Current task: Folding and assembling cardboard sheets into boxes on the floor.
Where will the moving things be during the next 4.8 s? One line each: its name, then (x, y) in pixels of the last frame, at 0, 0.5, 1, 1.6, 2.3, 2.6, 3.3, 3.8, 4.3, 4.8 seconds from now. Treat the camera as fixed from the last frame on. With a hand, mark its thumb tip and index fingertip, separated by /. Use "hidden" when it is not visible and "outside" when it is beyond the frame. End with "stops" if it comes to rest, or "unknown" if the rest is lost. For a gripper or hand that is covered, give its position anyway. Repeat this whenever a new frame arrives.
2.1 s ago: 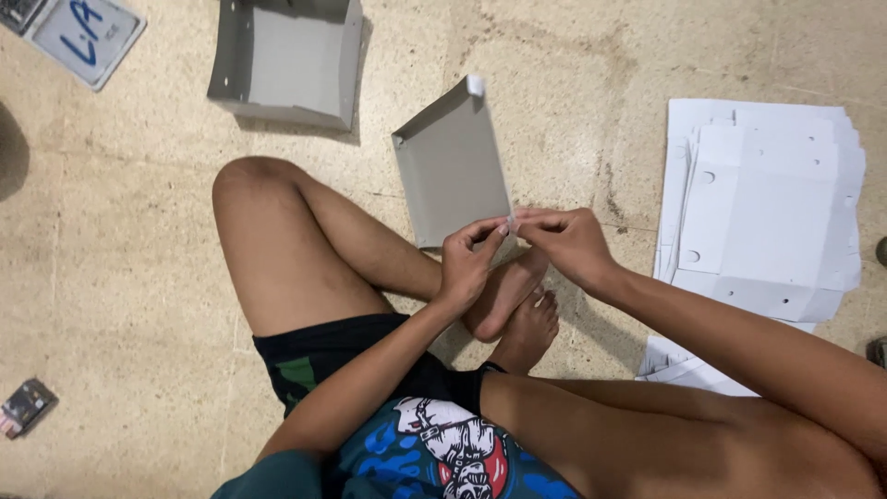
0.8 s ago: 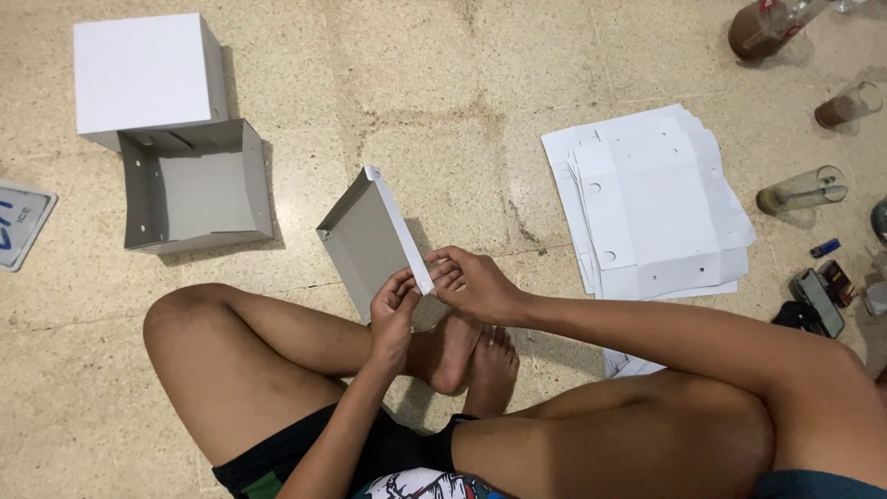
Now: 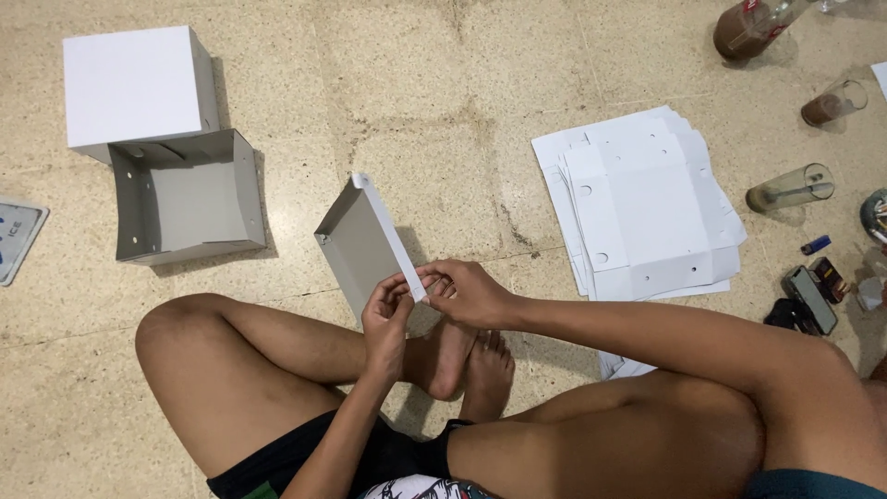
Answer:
shallow cardboard box lid: (366, 248) (372, 242) (404, 247) (394, 284) (395, 256) (395, 248) (386, 230) (381, 247) (344, 275) (352, 275)
left hand: (415, 295)/(410, 276) (420, 293)/(418, 291) (405, 311)/(405, 306) (359, 362)/(355, 343) (353, 338)/(352, 320) (362, 331)/(358, 310) (417, 287)/(415, 270) (417, 270)/(417, 259) (416, 270)/(416, 265) (412, 270)/(413, 267)
right hand: (426, 302)/(423, 274) (426, 301)/(424, 273) (427, 289)/(430, 248) (428, 263)/(432, 227) (425, 268)/(418, 245) (425, 274)/(417, 254) (420, 283)/(401, 261) (418, 264)/(428, 242) (412, 272)/(410, 248) (416, 271)/(412, 257)

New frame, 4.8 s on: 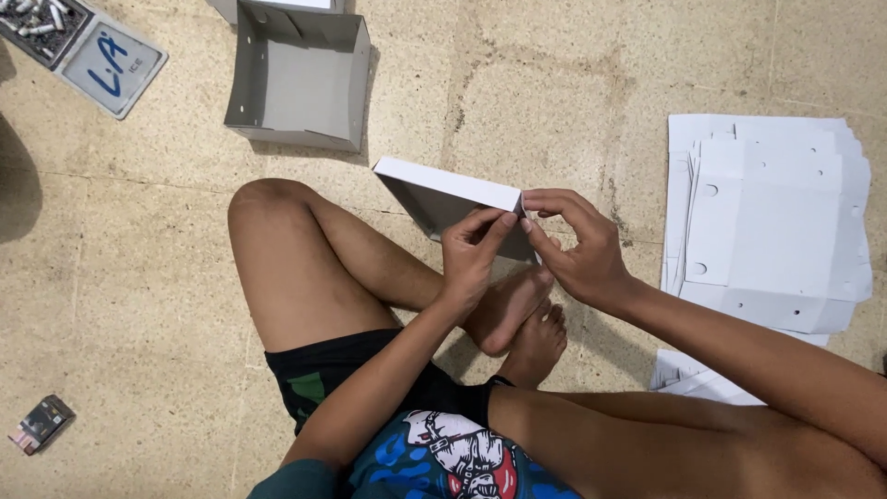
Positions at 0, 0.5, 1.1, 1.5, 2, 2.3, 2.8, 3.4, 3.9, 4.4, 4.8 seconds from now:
shallow cardboard box lid: (452, 202) (447, 208) (451, 205) (451, 205) (444, 207) (443, 214) (447, 209) (477, 166) (461, 161) (449, 152) (443, 140)
left hand: (515, 216)/(516, 212) (517, 220)/(515, 212) (516, 220)/(521, 212) (514, 217)/(518, 214) (514, 219)/(514, 212) (513, 219)/(514, 212) (515, 224)/(510, 210) (526, 228)/(531, 221) (483, 232)/(478, 231) (403, 216)/(412, 177) (383, 195)/(386, 193)
right hand: (524, 219)/(525, 203) (528, 216)/(527, 205) (531, 212)/(531, 208) (528, 214)/(531, 210) (524, 217)/(525, 210) (524, 220)/(520, 206) (524, 227)/(519, 217) (546, 230)/(546, 207) (535, 275)/(531, 257) (534, 286)/(531, 272) (485, 216)/(485, 200)

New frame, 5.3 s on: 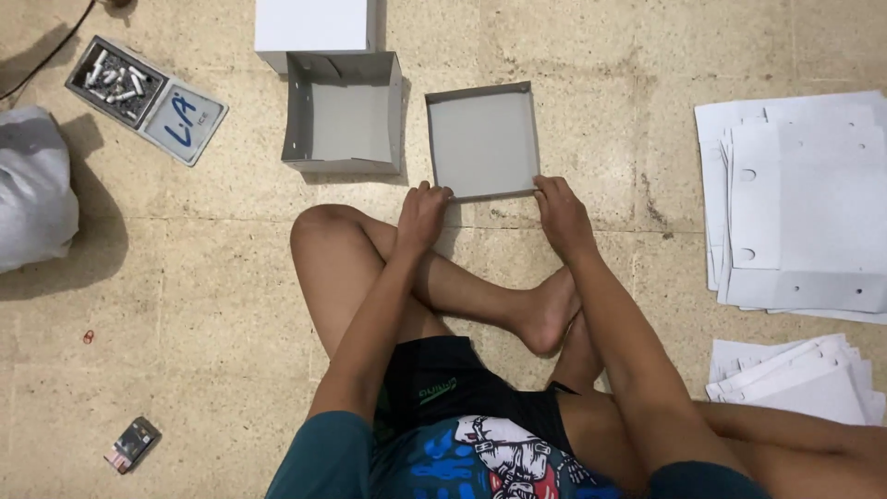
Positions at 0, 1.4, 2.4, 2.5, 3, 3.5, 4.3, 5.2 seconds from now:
shallow cardboard box lid: (482, 141) (485, 142) (490, 129) (496, 133) (500, 143) (488, 142) (485, 139) (495, 132)
left hand: (445, 200)/(446, 198) (441, 197)/(446, 192) (466, 209)/(478, 186) (468, 208)/(470, 185) (464, 204)/(443, 168) (455, 188)/(439, 187) (445, 197)/(435, 183) (449, 190)/(443, 177)
right hand: (538, 191)/(535, 182) (533, 192)/(536, 195) (539, 200)/(550, 173) (545, 194)/(561, 168) (557, 161)/(584, 141) (549, 183)/(550, 186) (547, 182)/(546, 186) (551, 174)/(546, 181)

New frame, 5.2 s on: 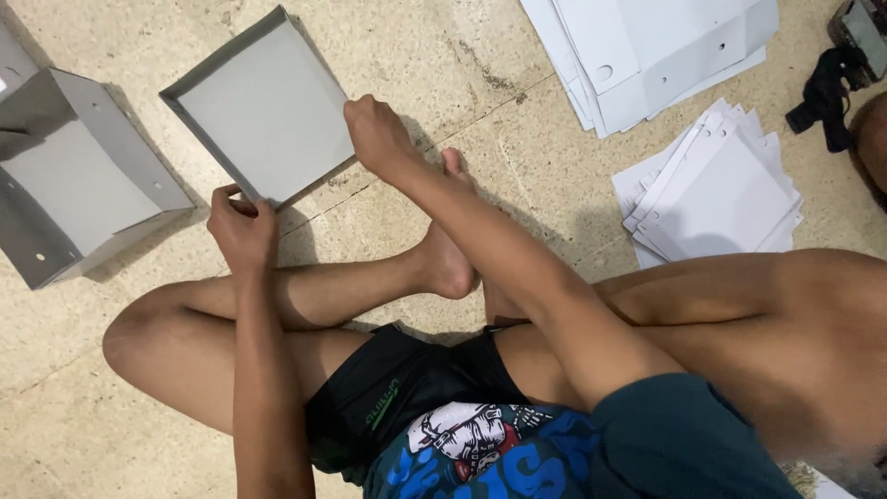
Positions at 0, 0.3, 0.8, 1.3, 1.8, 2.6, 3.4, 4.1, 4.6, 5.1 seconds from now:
shallow cardboard box lid: (263, 108) (266, 108) (272, 114) (279, 118) (270, 113) (273, 105) (265, 102) (250, 106) (261, 103) (262, 106)
left hand: (259, 203)/(244, 191) (262, 207)/(244, 190) (266, 212)/(250, 194) (266, 209)/(248, 190) (272, 198)/(245, 189) (262, 199)/(247, 180) (262, 197)/(250, 179) (264, 185)/(251, 192) (266, 192)/(247, 183) (264, 195)/(237, 184)
right hand: (361, 118)/(360, 130) (356, 118)/(363, 132) (357, 124)/(361, 137) (371, 134)/(381, 124) (351, 138)/(362, 124) (361, 146)/(354, 119) (356, 139)/(353, 120) (374, 133)/(372, 127) (353, 138)/(348, 108) (349, 142)/(351, 113)

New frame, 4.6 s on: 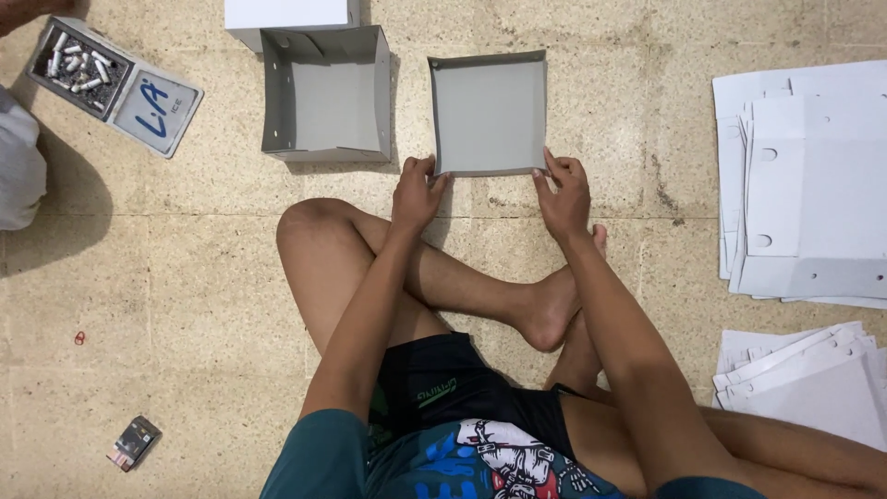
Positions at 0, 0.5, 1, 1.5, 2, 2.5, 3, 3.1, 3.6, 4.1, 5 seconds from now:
shallow cardboard box lid: (488, 114) (487, 116) (495, 109) (477, 108) (503, 103) (498, 110) (504, 120) (506, 123) (517, 134) (553, 123) (405, 33)
deep cardboard box base with holes: (326, 94) (326, 94) (326, 94) (326, 94) (326, 94) (326, 94) (326, 94) (326, 94) (395, 119) (429, 137) (457, 123)
left hand: (446, 177)/(433, 164) (443, 179)/(426, 161) (439, 169)/(430, 181) (462, 181)/(431, 163) (442, 175)/(438, 159) (446, 173)/(441, 161) (434, 165)/(426, 138) (412, 156)/(391, 128) (448, 196)/(443, 184) (392, 179)/(362, 152) (430, 189)/(387, 133)
right hand: (537, 173)/(546, 150) (532, 175)/(545, 154) (546, 174)/(555, 155) (552, 170)/(582, 139) (536, 168)/(566, 130) (535, 168)/(548, 146) (554, 159)/(565, 159) (558, 161)/(567, 160) (565, 139)/(569, 144) (611, 124)/(610, 123) (444, 25)/outside

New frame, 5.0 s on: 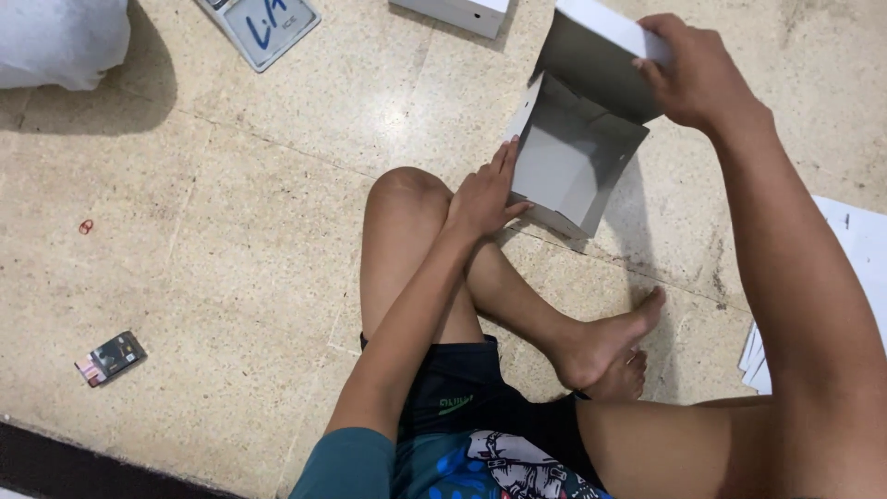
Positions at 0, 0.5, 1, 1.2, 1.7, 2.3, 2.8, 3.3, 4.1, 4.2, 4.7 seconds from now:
shallow cardboard box lid: (604, 58) (618, 86) (599, 132) (588, 132) (586, 155) (588, 155) (562, 126) (567, 108) (615, 25) (625, 98) (585, 184)
deep cardboard box base with holes: (571, 155) (585, 151) (561, 179) (529, 184) (542, 208) (559, 215) (618, 146) (600, 119) (657, 45) (665, 113) (616, 192)
left hand: (525, 208)/(511, 138) (532, 207)/(514, 136) (529, 204)/(506, 144) (509, 194)/(480, 130) (514, 211)/(540, 148) (529, 207)/(567, 172) (544, 207)/(557, 161) (532, 190)/(533, 142) (522, 112)/(550, 70) (569, 153)/(577, 69) (581, 168)/(572, 100)
right hand: (650, 69)/(648, 25) (655, 113)/(649, 70) (618, 172)/(625, 132) (570, 193)/(579, 157) (566, 232)/(576, 192) (571, 224)/(613, 195) (582, 210)/(613, 160) (571, 203)/(579, 165) (731, 168)/(691, 116) (735, 194)/(715, 103) (679, 162)/(693, 91)

